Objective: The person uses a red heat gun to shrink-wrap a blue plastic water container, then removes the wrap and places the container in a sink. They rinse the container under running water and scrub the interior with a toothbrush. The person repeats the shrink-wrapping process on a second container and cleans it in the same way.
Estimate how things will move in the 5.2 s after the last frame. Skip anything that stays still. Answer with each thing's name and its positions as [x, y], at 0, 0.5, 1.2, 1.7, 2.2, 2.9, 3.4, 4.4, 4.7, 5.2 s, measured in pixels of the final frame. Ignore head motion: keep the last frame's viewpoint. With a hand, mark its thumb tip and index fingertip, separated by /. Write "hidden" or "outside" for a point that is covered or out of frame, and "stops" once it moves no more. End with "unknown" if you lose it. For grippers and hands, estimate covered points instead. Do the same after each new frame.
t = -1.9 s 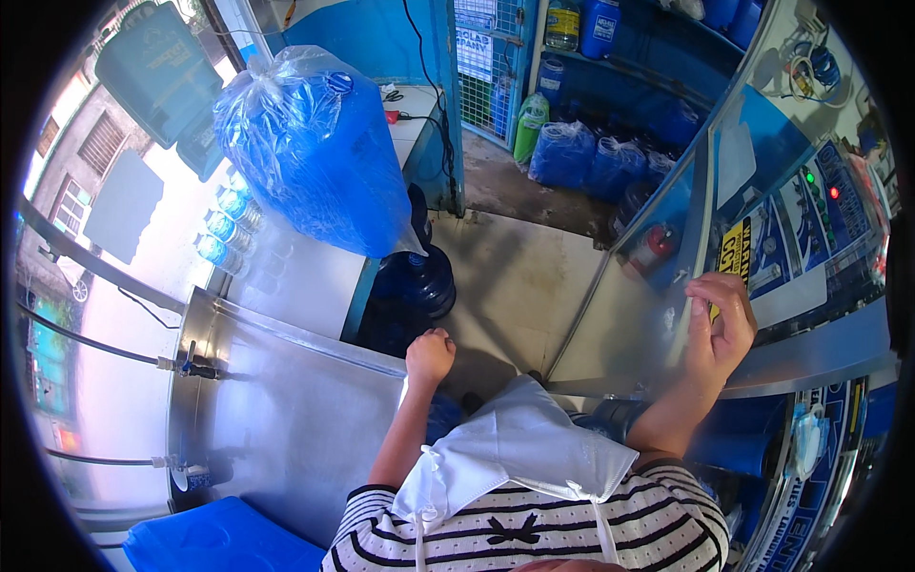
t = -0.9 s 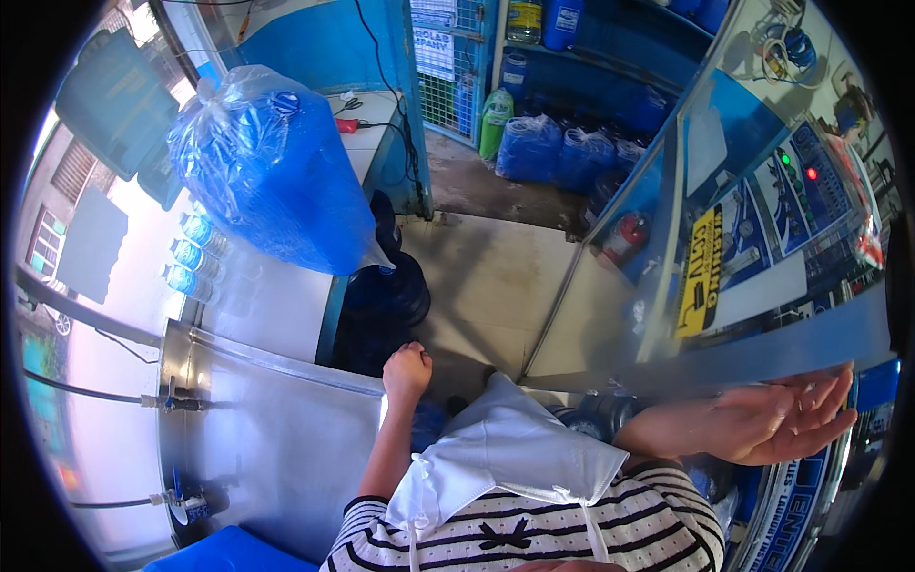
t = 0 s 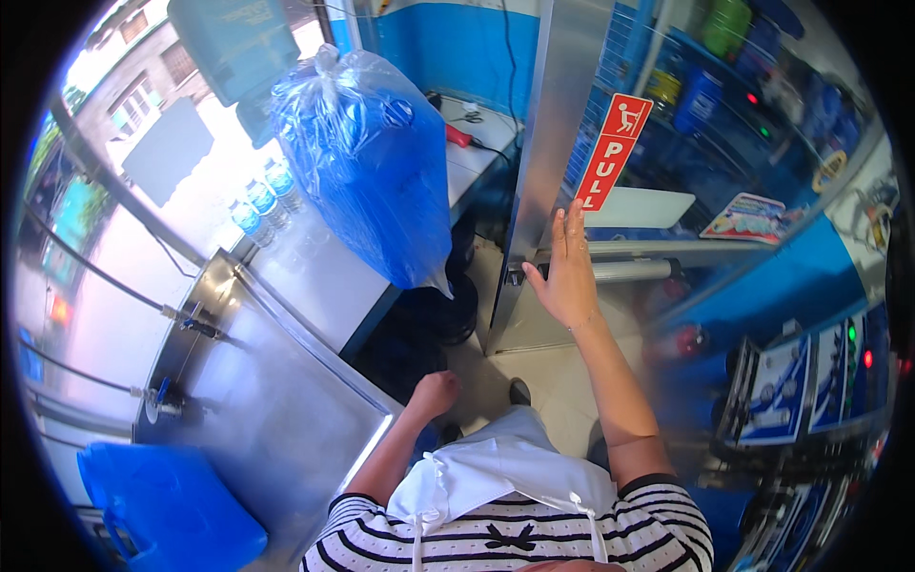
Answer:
glass door with metal frame: [658, 260] [564, 118] stops
blue water container wrapped in plastic: [369, 169] [369, 169] [376, 152] [378, 147] [395, 169] [413, 177] [442, 230] [425, 556] outside [375, 567]
left hand: [455, 385]/[455, 381] [421, 313]/[413, 310] [430, 246]/[417, 260] [442, 218]/[437, 225] [403, 284]/[395, 264] [416, 285]/[410, 268] [455, 311]/[449, 297] [468, 566]/[463, 560] outside outside/[352, 571]
right hand: [529, 264]/[566, 211] [476, 109]/[473, 86] [328, 81]/[344, 95] [367, 78]/[342, 77] [400, 90]/[364, 94] [441, 106]/[429, 111] [481, 157]/[458, 169] [419, 511]/[416, 510] [416, 559]/[412, 556] [401, 553]/[400, 544]

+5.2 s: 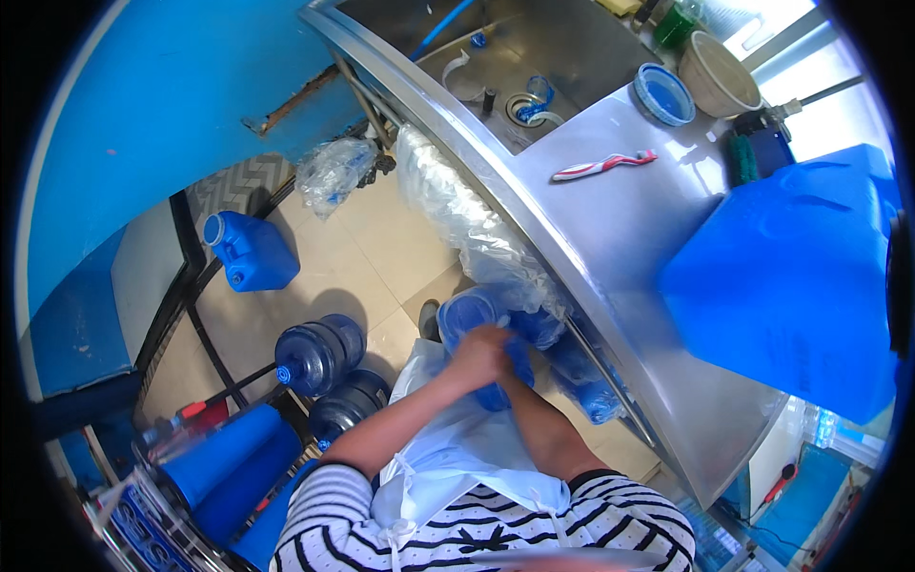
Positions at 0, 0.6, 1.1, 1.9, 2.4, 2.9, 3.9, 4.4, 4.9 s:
blue water container wrapped in plastic: [483, 343] [484, 321] [494, 292] [529, 276] [520, 275] [519, 297] stops
bunch of clear plastic bags: [465, 222] [444, 197] [443, 188] [445, 196] [431, 198] [452, 216] stops
left hand: [499, 356]/[508, 338] [518, 238]/[523, 229] [510, 243]/[512, 242] [513, 250]/[520, 245] [482, 268]/[496, 245] [445, 271]/[460, 246] [387, 305]/[393, 297] [332, 345]/[335, 345] [419, 245]/[432, 237]
right hand: [479, 360]/[487, 355] [480, 333]/[489, 336] [511, 268]/[519, 271] [518, 258]/[529, 259] [491, 254]/[480, 250] [472, 313]/[494, 292] [634, 352]/[636, 346] [636, 331]/[638, 337] [637, 333]/[640, 339]

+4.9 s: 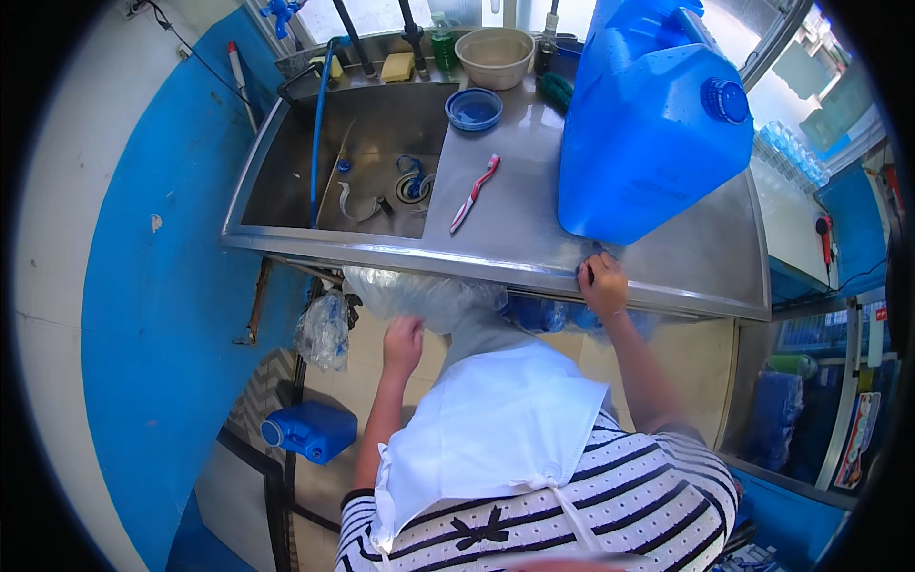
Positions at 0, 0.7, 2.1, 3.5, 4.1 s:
large clear plastic bag: hidden hidden [442, 313] [586, 335] [674, 337]
left hand: [416, 332]/[420, 321] [460, 295]/[468, 268] [447, 314]/[436, 319] [500, 285]/[496, 268] [516, 281]/[505, 265]
right hand: [585, 266]/[590, 268] [609, 258]/[607, 251] [731, 286]/[740, 258] [639, 338]/[632, 334] [759, 364]/[748, 354]

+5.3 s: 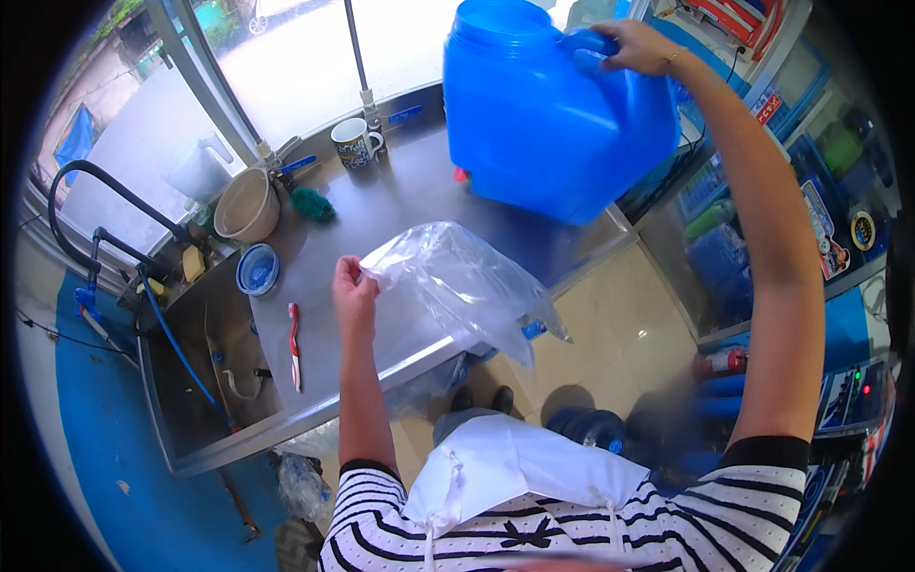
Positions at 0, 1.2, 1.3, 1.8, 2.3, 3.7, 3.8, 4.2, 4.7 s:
blue water container with red tap: [558, 114] [562, 178] stops
large clear plastic bag: [460, 283] [565, 299] stops
small blue printed shrink seal: hidden hidden hidden hidden outside [695, 493] [703, 464] [717, 315] [679, 195]
left hand: [374, 267]/[371, 262] [610, 411]/[618, 418] [621, 440]/[626, 446] [618, 545]/[616, 549] outside [702, 481]/[689, 486] [714, 449]/[698, 458] [719, 312]/[716, 310] [676, 190]/[675, 192]
right hand: [599, 62]/[593, 37] [632, 480]/[640, 472] [645, 509]/[650, 505] outside outside [697, 508]/[702, 508] [707, 467]/[709, 466] [724, 315]/[727, 321] [686, 198]/[687, 197]

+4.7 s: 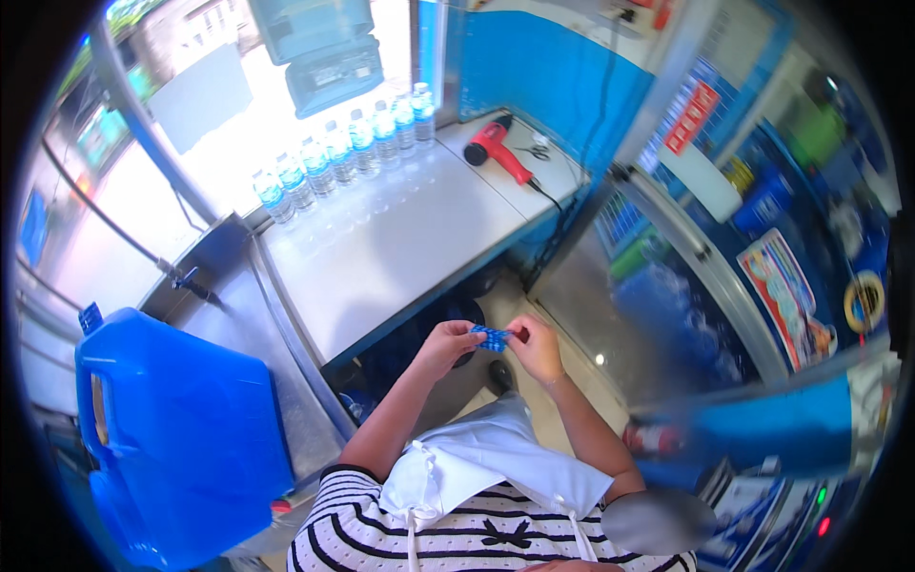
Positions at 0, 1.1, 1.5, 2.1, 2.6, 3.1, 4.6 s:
blue water container with red tap: [179, 436] [179, 436] [179, 436] [179, 436] [184, 431] [205, 448] [194, 432]
red heat gun: [495, 146] [456, 228] [395, 425] [380, 479] [395, 465] [418, 477] [424, 512]
small blue printed shrink seal: [490, 339] [292, 521] [281, 495] [280, 501] [288, 490] [325, 497] [327, 484]
left hand: [481, 336]/[483, 334] [296, 524]/[293, 524] [284, 495]/[278, 495] [286, 485]/[272, 494] [296, 474]/[278, 482] [325, 475]/[321, 479] [323, 490]/[326, 478]
right hand: [507, 338]/[510, 335] [478, 253]/[465, 246] [456, 431]/[424, 413] [443, 484]/[409, 453] [453, 473]/[419, 439] [476, 486]/[444, 457] [477, 511]/[445, 494]

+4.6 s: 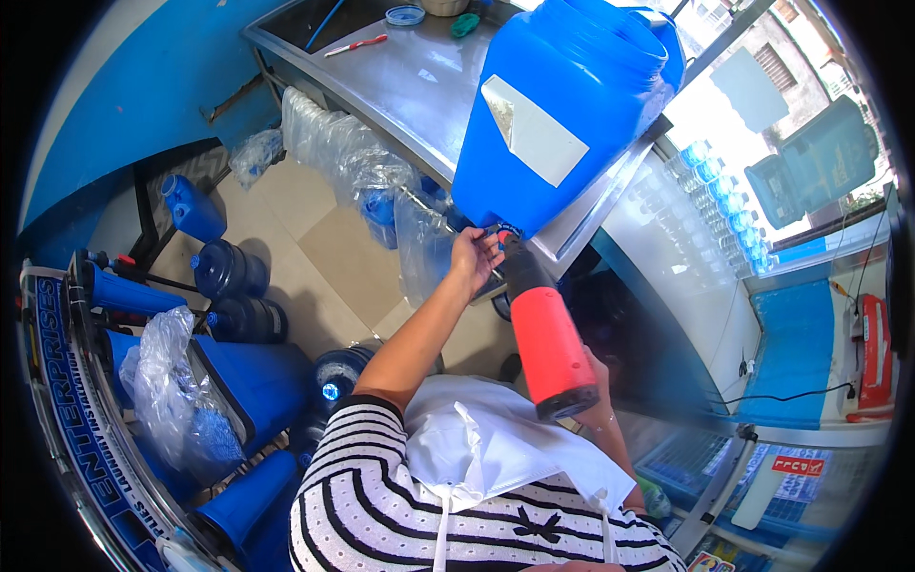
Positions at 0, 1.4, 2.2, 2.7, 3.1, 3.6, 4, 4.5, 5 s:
blue water container with red tap: [560, 117] [560, 117] [560, 117] [560, 117] [560, 117] [595, 85] [574, 89] stops
red heat gun: [545, 336] [491, 328] [646, 299] [735, 317] [729, 326] stops
large clear plastic bag: [425, 250] [425, 250] [425, 250] [425, 250] [425, 250] [426, 247] [418, 256] [481, 257] [557, 334]
left hand: [478, 229]/[491, 231] [406, 242]/[401, 218] [514, 173]/[501, 123] [452, 256]/[453, 236] [435, 262]/[442, 254] [426, 245]/[421, 243] [412, 240]/[414, 233] [344, 265]/[347, 244] [426, 274]/[422, 261]
right hand: [546, 387]/[560, 353] [515, 377]/[521, 334] [645, 332]/[657, 308] [723, 319]/[742, 309] [725, 77]/[735, 44] [661, 32]/[652, 2] outside [562, 219]/[555, 179] [709, 330]/[731, 309]

